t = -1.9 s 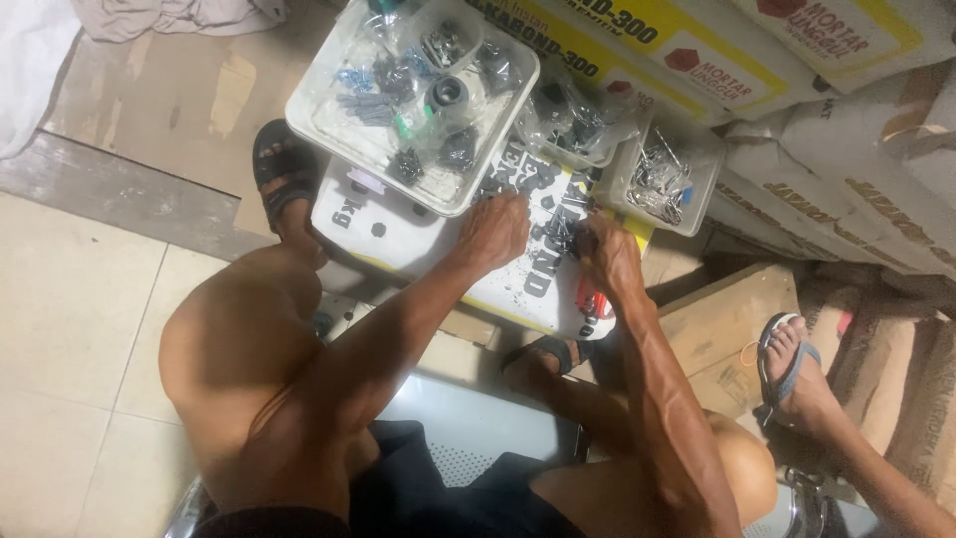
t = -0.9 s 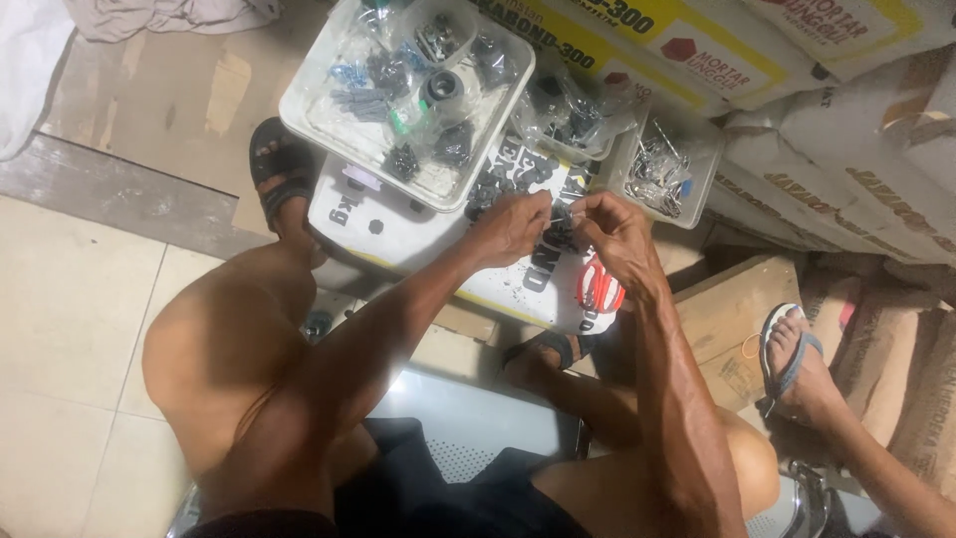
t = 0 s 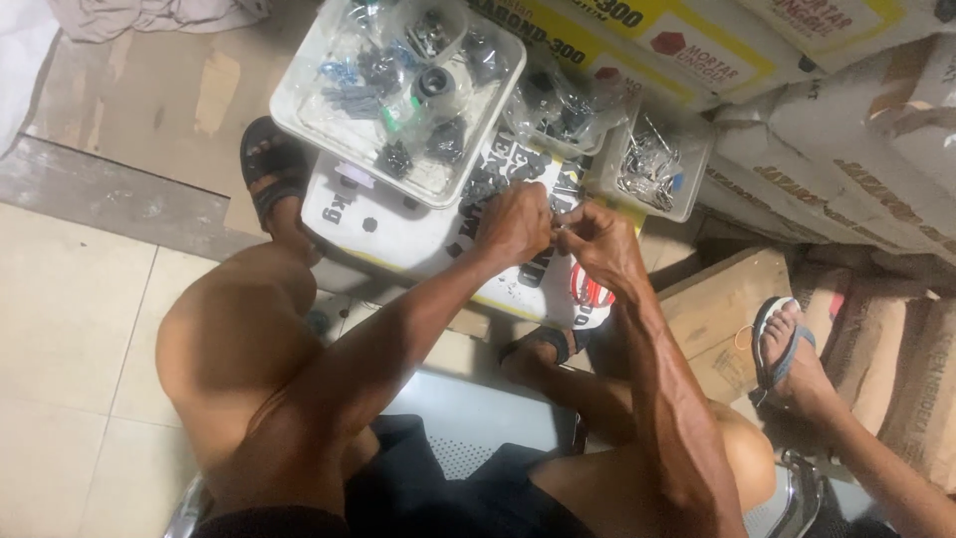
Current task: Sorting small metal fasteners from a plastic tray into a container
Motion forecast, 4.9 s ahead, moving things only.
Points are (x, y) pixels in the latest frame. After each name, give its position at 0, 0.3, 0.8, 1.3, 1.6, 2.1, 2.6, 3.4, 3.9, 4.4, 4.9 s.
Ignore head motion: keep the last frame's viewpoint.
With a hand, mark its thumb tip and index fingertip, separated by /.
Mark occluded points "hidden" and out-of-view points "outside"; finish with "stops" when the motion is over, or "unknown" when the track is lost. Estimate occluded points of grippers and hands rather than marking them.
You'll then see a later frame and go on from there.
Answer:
small silver screw: (557, 221) (568, 246) (599, 232) hidden hidden hidden hidden hidden hidden hidden hidden
small silver screw: hidden hidden hidden hidden (575, 201) (561, 194) (537, 223) (541, 216) (562, 243) (593, 223) hidden
left hand: (546, 214)/(537, 219) (525, 210)/(523, 205) (501, 202)/(498, 201) (528, 215)/(524, 217) (545, 209)/(550, 189) (531, 202)/(533, 211) (519, 221)/(519, 232) (537, 210)/(543, 208) (509, 216)/(510, 211) (521, 211)/(515, 220) (525, 212)/(535, 204)
right hand: (558, 237)/(556, 223) (567, 242)/(566, 229) (598, 249)/(597, 240) (576, 205)/(568, 199) (579, 217)/(576, 214) (572, 205)/(569, 188) (551, 229)/(547, 219) (540, 229)/(542, 217) (560, 251)/(558, 246) (591, 235)/(592, 233) (574, 234)/(568, 225)

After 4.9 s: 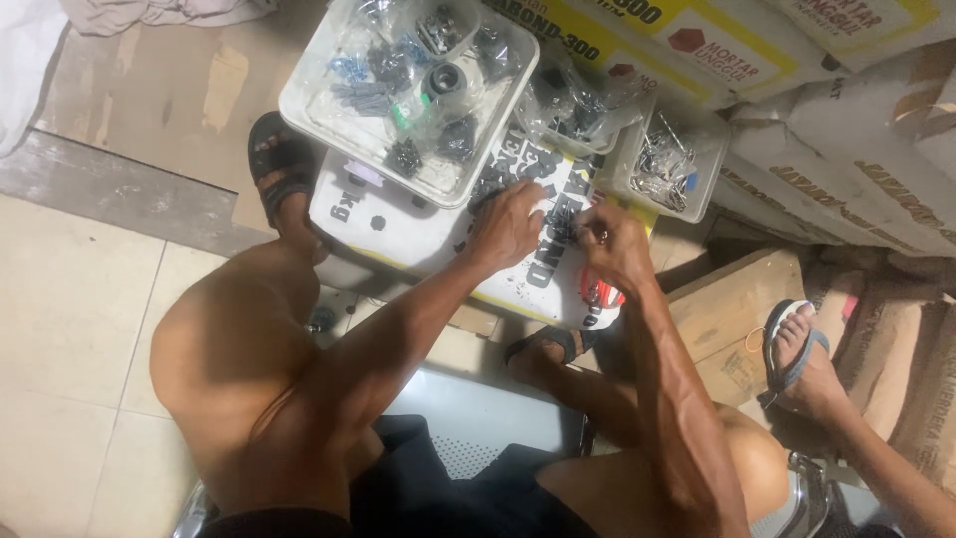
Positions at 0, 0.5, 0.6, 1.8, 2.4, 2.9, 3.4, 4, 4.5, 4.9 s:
small silver screw: (581, 223) (569, 209) (567, 209) (594, 228) hidden hidden hidden hidden hidden hidden
small silver screw: hidden hidden hidden hidden hidden (586, 223) (573, 210) (573, 207) (562, 224) (607, 222)
left hand: (535, 213)/(545, 206) (544, 217)/(551, 221) (544, 217)/(547, 222) (528, 207)/(517, 217) (539, 215)/(526, 224) (542, 227)/(557, 213) (546, 224)/(547, 235) (563, 211)/(556, 197) (551, 217)/(545, 217) (518, 201)/(513, 206)
right hand: (585, 236)/(579, 227) (581, 218)/(580, 203) (582, 222)/(578, 206) (600, 246)/(595, 243) (585, 252)/(580, 238) (590, 237)/(589, 232) (581, 220)/(580, 202) (571, 218)/(573, 204) (559, 239)/(563, 236) (604, 248)/(602, 241)

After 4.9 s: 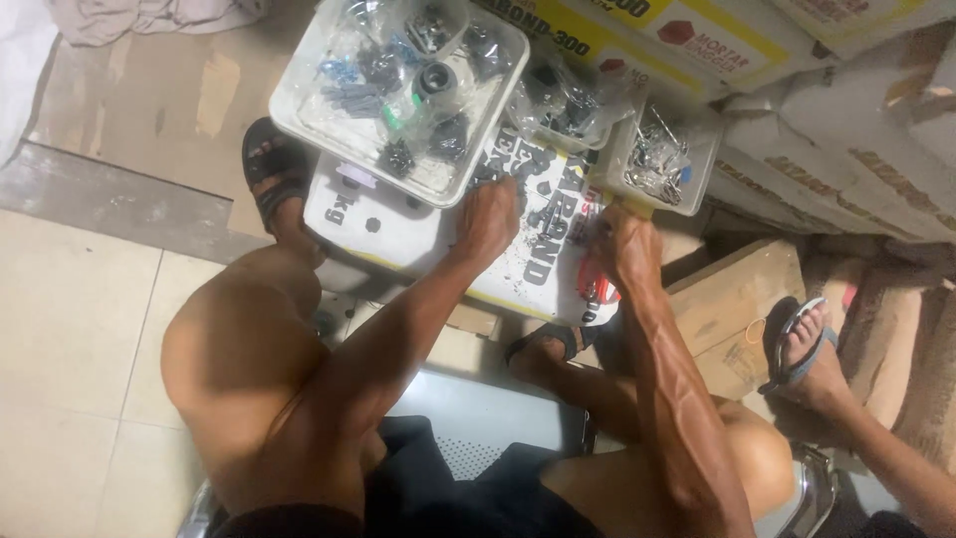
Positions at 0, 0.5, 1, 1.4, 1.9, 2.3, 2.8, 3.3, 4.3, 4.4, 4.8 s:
small silver screw: hidden hidden (606, 216) (607, 210) (581, 174) (568, 217) (604, 209) hidden hidden hidden hidden
small silver screw: hidden hidden hidden hidden hidden hidden hidden (572, 221) (586, 187) (581, 190) (574, 199)
left hand: (512, 198)/(508, 203) (536, 206)/(529, 207) (581, 225)/(584, 229) (575, 224)/(573, 229) (563, 170)/(564, 165) (541, 197)/(535, 203) (520, 213)/(516, 220) (517, 215)/(518, 220) (544, 191)/(543, 202) (546, 193)/(542, 202) (547, 208)/(541, 218)
right hand: (599, 242)/(597, 236) (570, 242)/(565, 226) (626, 234)/(620, 218) (628, 220)/(629, 207) (592, 187)/(589, 178) (568, 231)/(571, 223) (614, 228)/(605, 241) (570, 252)/(566, 245) (597, 193)/(597, 179) (588, 199)/(590, 185) (591, 222)/(590, 205)

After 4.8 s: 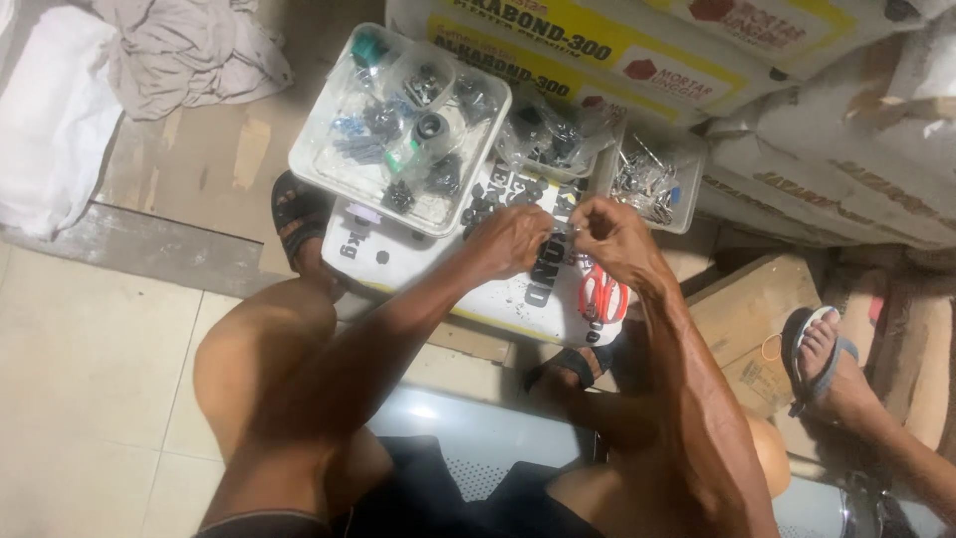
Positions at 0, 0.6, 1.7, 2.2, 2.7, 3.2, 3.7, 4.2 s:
small silver screw: hidden hidden (544, 246) (568, 230) (563, 227) (567, 216) (600, 233) hidden
left hand: (540, 233)/(535, 242) (545, 227)/(541, 232) (509, 236)/(507, 248) (546, 246)/(548, 250) (552, 238)/(544, 247) (560, 213)/(561, 214) (516, 230)/(514, 233) (525, 224)/(518, 227)
right hand: (579, 243)/(576, 227) (549, 237)/(559, 232) (549, 278)/(548, 260) (577, 232)/(572, 224) (565, 234)/(555, 221) (564, 229)/(573, 221) (593, 265)/(592, 253) (540, 255)/(539, 248)

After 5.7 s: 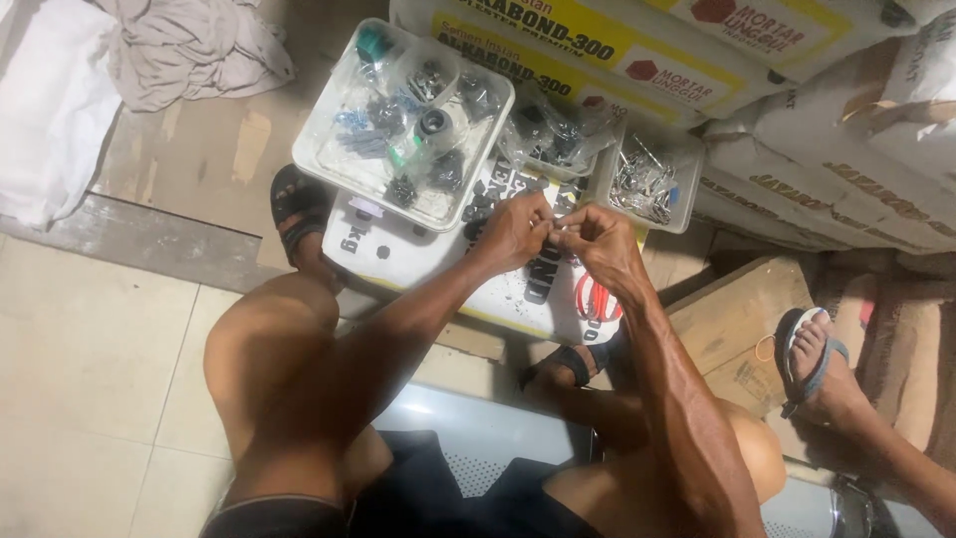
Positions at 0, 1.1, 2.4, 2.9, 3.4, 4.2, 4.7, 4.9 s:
pile of black washers: (488, 200) (495, 212) (497, 205) (511, 189) (520, 187) (522, 204) (523, 217) (526, 217)
left hand: (549, 226)/(548, 226) (460, 315)/(457, 263) (514, 256)/(526, 234) (518, 247)/(525, 198) (534, 259)/(533, 201) (522, 273)/(521, 217) (512, 263)/(519, 212) (512, 269)/(512, 220)
right hand: (550, 237)/(555, 223) (521, 235)/(542, 198) (544, 252)/(549, 231) (543, 238)/(547, 230) (599, 231)/(613, 210) (543, 219)/(558, 204) (535, 265)/(535, 222) (535, 269)/(532, 229)

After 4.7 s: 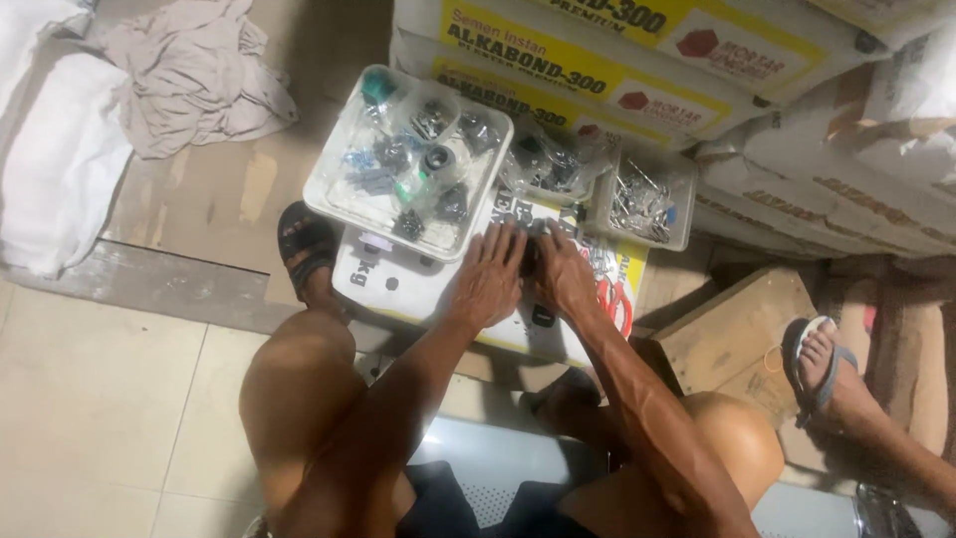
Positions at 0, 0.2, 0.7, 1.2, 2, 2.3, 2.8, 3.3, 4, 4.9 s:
pile of black washers: (527, 239) (528, 239) (526, 230) (532, 235) (548, 262) stops
small silver screw: hidden hidden hidden (587, 261) (646, 257) (609, 245) (594, 223) (597, 232) hidden hidden
left hand: (519, 284)/(523, 233) (519, 289)/(517, 242) (530, 281)/(540, 251) (548, 290)/(550, 279) (582, 256)/(591, 251) (564, 228)/(564, 221) (580, 217)/(574, 206) (587, 238)/(597, 238) (559, 247)/(547, 239) (536, 270)/(532, 275)
right hand: (541, 284)/(539, 243) (541, 289)/(537, 249) (591, 283)/(583, 283) (584, 280)/(586, 278) (656, 268)/(652, 255) (625, 266)/(615, 248) (618, 238)/(608, 222) (606, 243)/(606, 226) (563, 289)/(567, 283) (567, 286)/(568, 277)

